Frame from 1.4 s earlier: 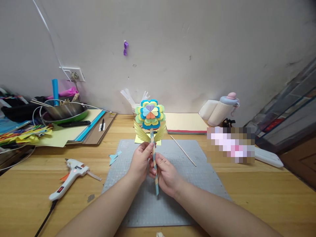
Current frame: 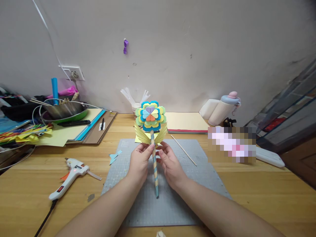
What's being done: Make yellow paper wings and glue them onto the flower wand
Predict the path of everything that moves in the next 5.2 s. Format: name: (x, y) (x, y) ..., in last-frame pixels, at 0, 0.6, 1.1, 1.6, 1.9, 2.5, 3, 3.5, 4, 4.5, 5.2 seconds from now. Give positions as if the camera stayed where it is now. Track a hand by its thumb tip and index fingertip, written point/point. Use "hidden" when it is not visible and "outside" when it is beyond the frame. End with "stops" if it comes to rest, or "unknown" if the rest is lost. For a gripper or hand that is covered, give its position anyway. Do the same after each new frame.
paper flower wand with yellow wings: (152, 134) (154, 136) (154, 136) (155, 135) (153, 134) (149, 128) stops
left hand: (156, 144)/(154, 141) (158, 146)/(157, 143) (157, 147)/(157, 144) (157, 147)/(157, 145) (155, 145)/(153, 143) (148, 138)/(148, 141) (149, 139)/(148, 140) (149, 139)/(146, 141) (145, 136)/(147, 138) (143, 136)/(146, 138) (146, 137)/(149, 138)
right hand: (160, 150)/(159, 143) (155, 155)/(158, 141) (155, 155)/(156, 142) (155, 155)/(156, 143) (155, 155)/(157, 143) (149, 162)/(146, 162) stops

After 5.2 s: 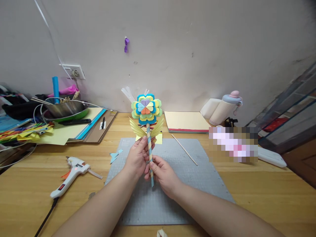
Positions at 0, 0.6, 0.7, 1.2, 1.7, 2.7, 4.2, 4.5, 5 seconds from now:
paper flower wand with yellow wings: (148, 128) (146, 128) (146, 128) (146, 128) (156, 116) (147, 148) (126, 134) (126, 135) (127, 132)
left hand: (147, 136)/(150, 137) (149, 136)/(151, 138) (149, 136)/(151, 138) (148, 136)/(151, 139) (130, 132)/(136, 131) (106, 145)/(100, 139) (112, 145)/(114, 144) (119, 146)/(121, 146) (140, 159)/(145, 158)
right hand: (149, 161)/(146, 162) (149, 163)/(145, 164) (148, 163)/(145, 163) (148, 163)/(144, 164) (157, 149)/(153, 148) (172, 163)/(166, 158) (145, 151)/(136, 145) (142, 151)/(137, 145) (178, 131)/(177, 123)

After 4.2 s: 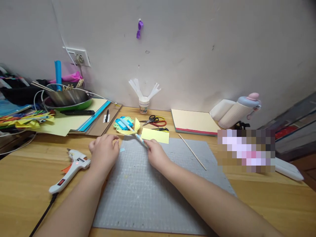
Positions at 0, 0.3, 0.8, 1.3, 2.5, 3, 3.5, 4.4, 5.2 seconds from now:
left hand: (117, 140)/(118, 139) (124, 142)/(126, 142) (148, 159)/(152, 158) (154, 165)/(160, 165) unknown
right hand: (151, 149)/(141, 142) (148, 149)/(143, 142) (186, 131)/(185, 122) (188, 130)/(186, 124) (190, 121)/(185, 120) (187, 123)/(184, 122) (187, 125)/(184, 122) (208, 116)/(203, 108) (202, 119)/(196, 113)

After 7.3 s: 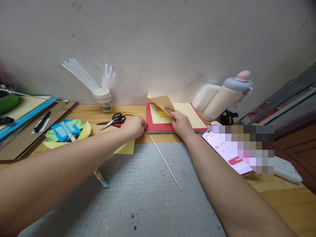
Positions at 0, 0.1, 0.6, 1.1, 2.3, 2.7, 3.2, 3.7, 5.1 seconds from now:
left hand: (148, 127)/(146, 127) (147, 129)/(148, 130) (147, 127)/(150, 116) (149, 116)/(147, 115) (151, 127)/(149, 132) (149, 125)/(150, 129) (152, 118)/(150, 118) (154, 115)/(153, 114) (157, 112)/(156, 114)
right hand: (173, 118)/(165, 108) (173, 118)/(165, 108) (165, 119)/(162, 121) (165, 120)/(164, 123) (169, 116)/(166, 110) (168, 116)/(166, 111) (171, 116)/(166, 112) stops

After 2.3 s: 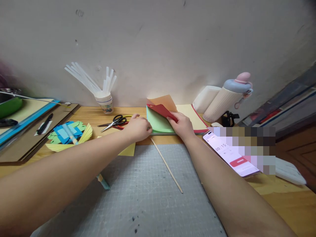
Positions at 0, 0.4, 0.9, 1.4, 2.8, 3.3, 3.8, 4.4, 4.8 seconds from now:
left hand: (152, 129)/(150, 134) (150, 127)/(151, 130) (153, 120)/(151, 119) (155, 117)/(154, 116) (158, 113)/(157, 115) (156, 115)/(158, 110) (154, 128)/(152, 129) (156, 120)/(154, 121) (156, 120)/(154, 119)

